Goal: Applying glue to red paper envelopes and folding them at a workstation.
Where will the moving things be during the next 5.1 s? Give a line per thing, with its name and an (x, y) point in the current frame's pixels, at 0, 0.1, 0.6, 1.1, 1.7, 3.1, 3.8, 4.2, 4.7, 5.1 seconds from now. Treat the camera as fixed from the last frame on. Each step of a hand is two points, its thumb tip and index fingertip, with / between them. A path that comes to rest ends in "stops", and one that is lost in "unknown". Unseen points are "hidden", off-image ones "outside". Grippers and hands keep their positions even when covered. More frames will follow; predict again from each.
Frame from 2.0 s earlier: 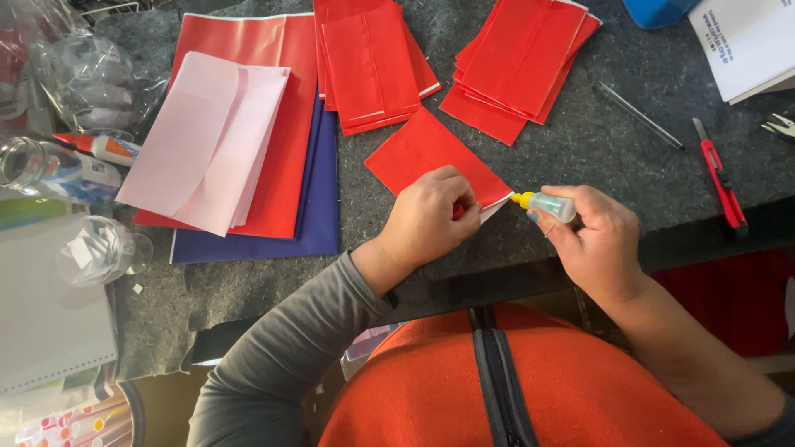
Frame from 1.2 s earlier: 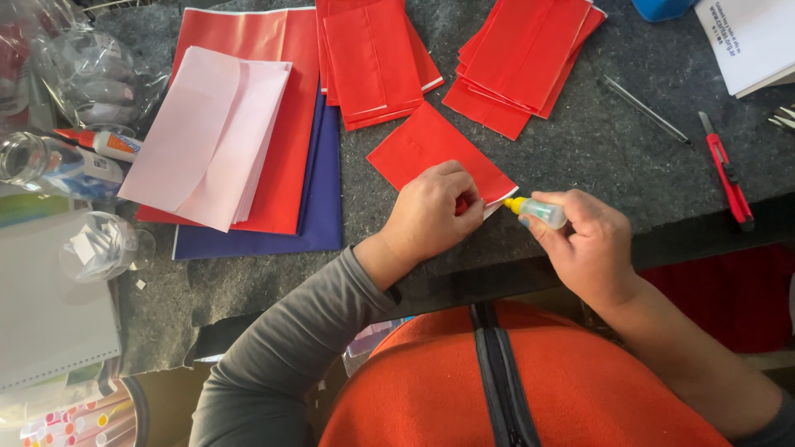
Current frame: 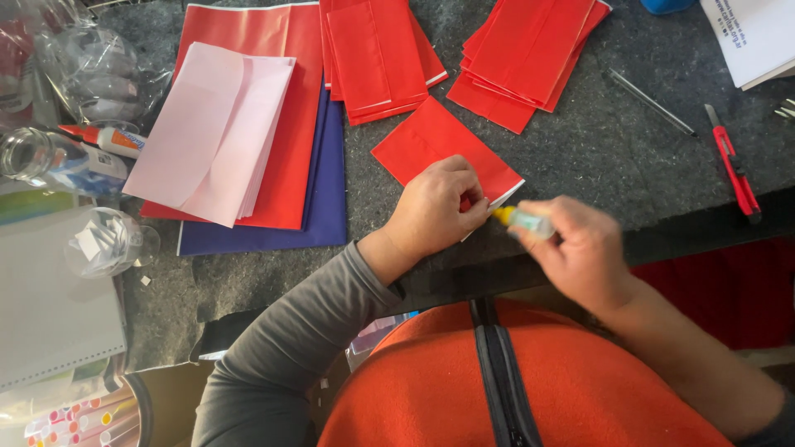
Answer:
small glue bottle with yellow nozzle: (527, 222) (540, 207) (589, 189) (605, 135) (614, 154) stops
red paper envelope: (445, 161) (446, 161) (447, 161) (445, 161) (411, 184) (412, 192) (434, 182) stops
left hand: (483, 204)/(472, 202) (483, 204)/(472, 202) (488, 205)/(473, 202) (481, 222)/(488, 216) (434, 261)/(429, 230) (446, 264)/(429, 245) (408, 277)/(416, 248) (416, 263)/(418, 246) (404, 261)/(408, 254) (412, 239)/(405, 240)
right hand: (518, 228)/(527, 209) (532, 213)/(541, 196) (584, 196)/(596, 182) (589, 170)/(582, 155) (492, 230)/(476, 208) (465, 236)/(464, 229) (478, 242)/(468, 234) (475, 240)/(476, 234) (480, 238)/(487, 234) (481, 230)/(490, 224)

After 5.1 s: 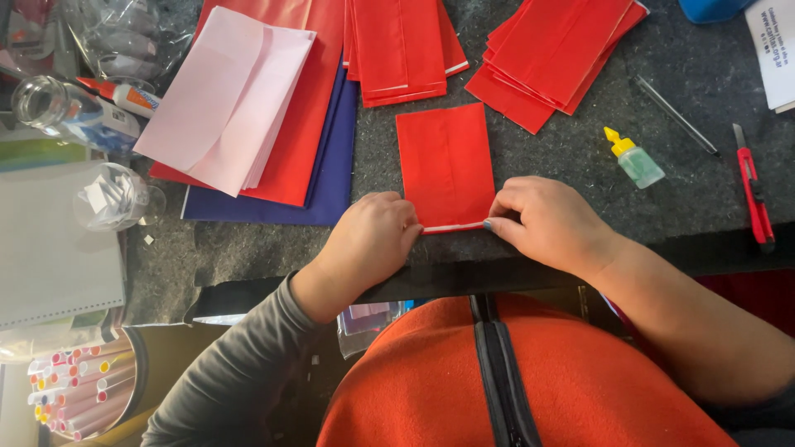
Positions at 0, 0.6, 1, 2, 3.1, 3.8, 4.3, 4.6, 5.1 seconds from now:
left hand: (419, 228)/(411, 229) (421, 231)/(409, 231) (459, 229)/(458, 226) (459, 222)/(455, 223) (460, 220)/(453, 224) (455, 225)/(461, 220) (461, 226)/(465, 220) (458, 227)/(464, 221) (455, 227)/(455, 220)
right hand: (490, 226)/(500, 221) (490, 225)/(502, 218) (492, 225)/(502, 215) (494, 224)/(502, 213) (496, 224)/(504, 214) (502, 223)/(511, 219) (513, 226)/(514, 214) (511, 241)/(506, 226) (479, 246)/(473, 237)

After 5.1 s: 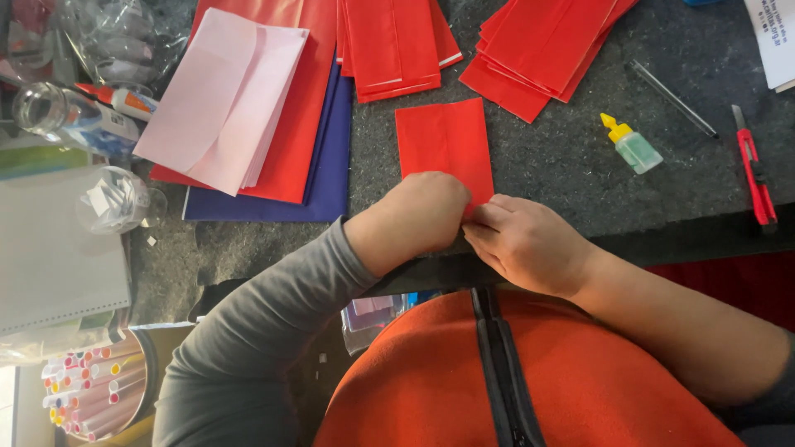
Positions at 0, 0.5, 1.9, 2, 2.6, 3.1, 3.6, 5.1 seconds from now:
small glue bottle with yellow nozzle: (634, 148) (634, 148) (634, 148) (634, 148) (634, 148) (634, 148) (634, 148) (424, 213)
red paper envelope: (445, 161) (443, 166) (443, 167) (445, 166) (446, 165) (446, 165) (452, 167) (442, 178)
left hand: (449, 225)/(449, 218) (422, 227)/(422, 224) (408, 228)/(412, 226) (406, 228)/(412, 227) (450, 268)/(453, 229) (455, 275)/(444, 229) (449, 274)/(431, 229) (435, 285)/(432, 249)
right hand: (471, 244)/(466, 235) (473, 248)/(456, 229) (473, 252)/(450, 231) (474, 253)/(449, 230) (472, 250)/(452, 233) (472, 246)/(450, 226) (507, 249)/(496, 225) (423, 217)/(427, 201)

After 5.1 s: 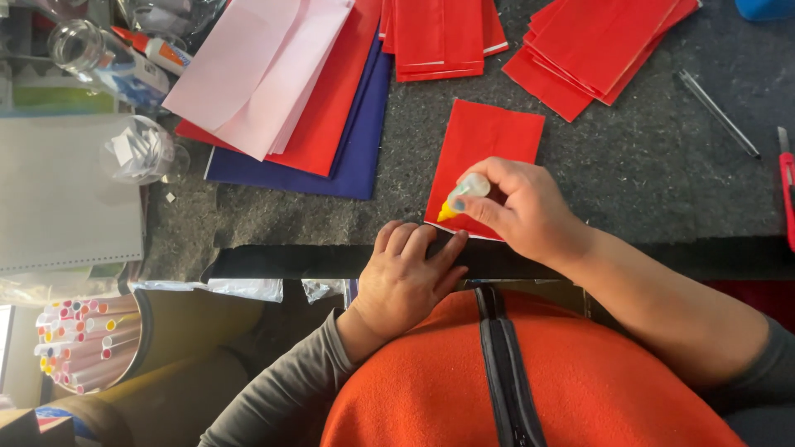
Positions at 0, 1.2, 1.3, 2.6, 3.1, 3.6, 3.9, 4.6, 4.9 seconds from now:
small glue bottle with yellow nozzle: (466, 195) (444, 199) (445, 199) (489, 211) (531, 219) (502, 212) (483, 207) (567, 211) (527, 180)
left hand: (463, 271)/(466, 234) (461, 269)/(463, 237) (461, 269)/(463, 236) (463, 267)/(469, 233) (463, 267)/(471, 233) (462, 267)/(470, 233) (461, 266)/(469, 236) (462, 272)/(473, 238) (476, 286)/(483, 246)
right hand: (461, 200)/(466, 183) (431, 212)/(445, 197) (431, 211)/(446, 196) (472, 220)/(490, 209) (513, 226)/(532, 219) (483, 219)/(503, 210) (465, 214)/(482, 205) (557, 213)/(565, 202) (529, 193)/(534, 172)

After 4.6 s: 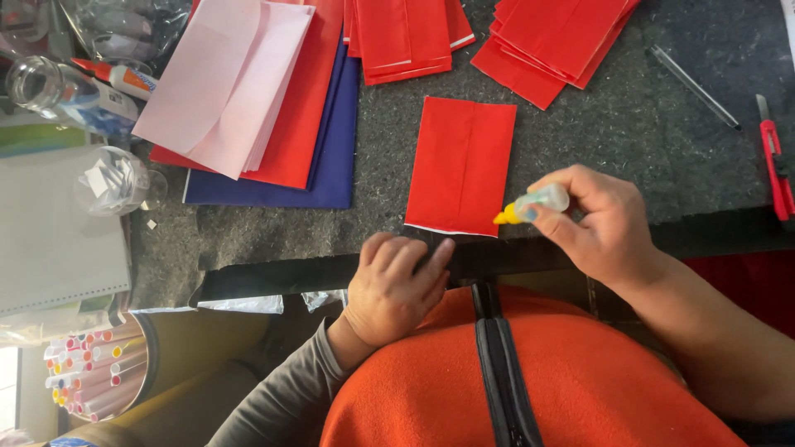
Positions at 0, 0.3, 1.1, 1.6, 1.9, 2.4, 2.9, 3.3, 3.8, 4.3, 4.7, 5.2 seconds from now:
small glue bottle with yellow nozzle: (537, 205) (495, 177) (502, 183) (548, 145) (592, 136) (523, 244) (539, 242) (591, 211) (649, 179) (642, 173) (637, 173) (636, 171)
red paper envelope: (461, 166) (461, 161) (462, 161) (460, 159) (472, 165) (478, 161) (478, 160) (473, 171) (469, 174) (435, 102) outside outside
left hand: (444, 274)/(450, 240) (459, 286)/(462, 246) (490, 303)/(473, 224) (493, 301)/(493, 225) (475, 299)/(477, 244) (465, 291)/(439, 209) (460, 288)/(428, 209) (438, 245)/(419, 204) (460, 246)/(454, 217) (397, 122)/(405, 107) (383, 44)/(385, 11) (408, 34)/outside
right hand: (530, 207)/(537, 194) (501, 189)/(504, 167) (511, 191)/(509, 171) (564, 162)/(556, 123) (592, 169)/(589, 118) (498, 255)/(496, 233) (515, 245)/(517, 229) (556, 220)/(561, 209) (611, 189)/(612, 180) (608, 187)/(605, 178) stops

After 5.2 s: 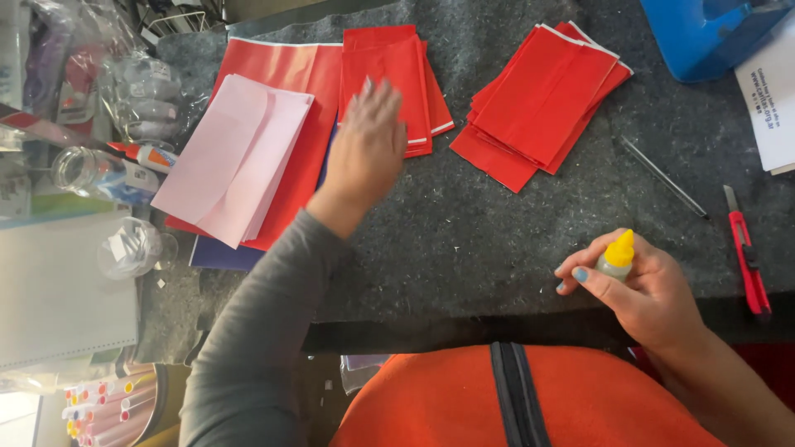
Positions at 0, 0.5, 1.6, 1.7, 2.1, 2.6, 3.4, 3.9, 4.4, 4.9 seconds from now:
small glue bottle with yellow nozzle: (616, 258) (624, 254) (630, 255) (630, 255) (631, 255) (643, 258) (564, 218) (543, 232) (565, 236) (562, 226)
red paper envelope: (545, 96) (545, 96) (545, 96) (545, 96) (553, 91) (533, 169) (456, 210) (445, 210) stops
left hand: (401, 126)/(398, 96) (432, 87)/(397, 42) (495, 137)/(505, 105) (505, 149)/(528, 108) (507, 142)/(514, 131) (454, 199)/(472, 184) (514, 267)/(492, 226) (503, 261)/(480, 235) (491, 250)/(473, 237) (491, 247)/(470, 234)
right hand: (584, 273)/(585, 266) (592, 268)/(592, 259) (597, 273)/(600, 260) (598, 273)/(602, 260) (598, 273)/(603, 258) (604, 273)/(607, 263) (551, 233)/(545, 221) (531, 252)/(520, 236) (551, 250)/(565, 215) (542, 236)/(565, 211)

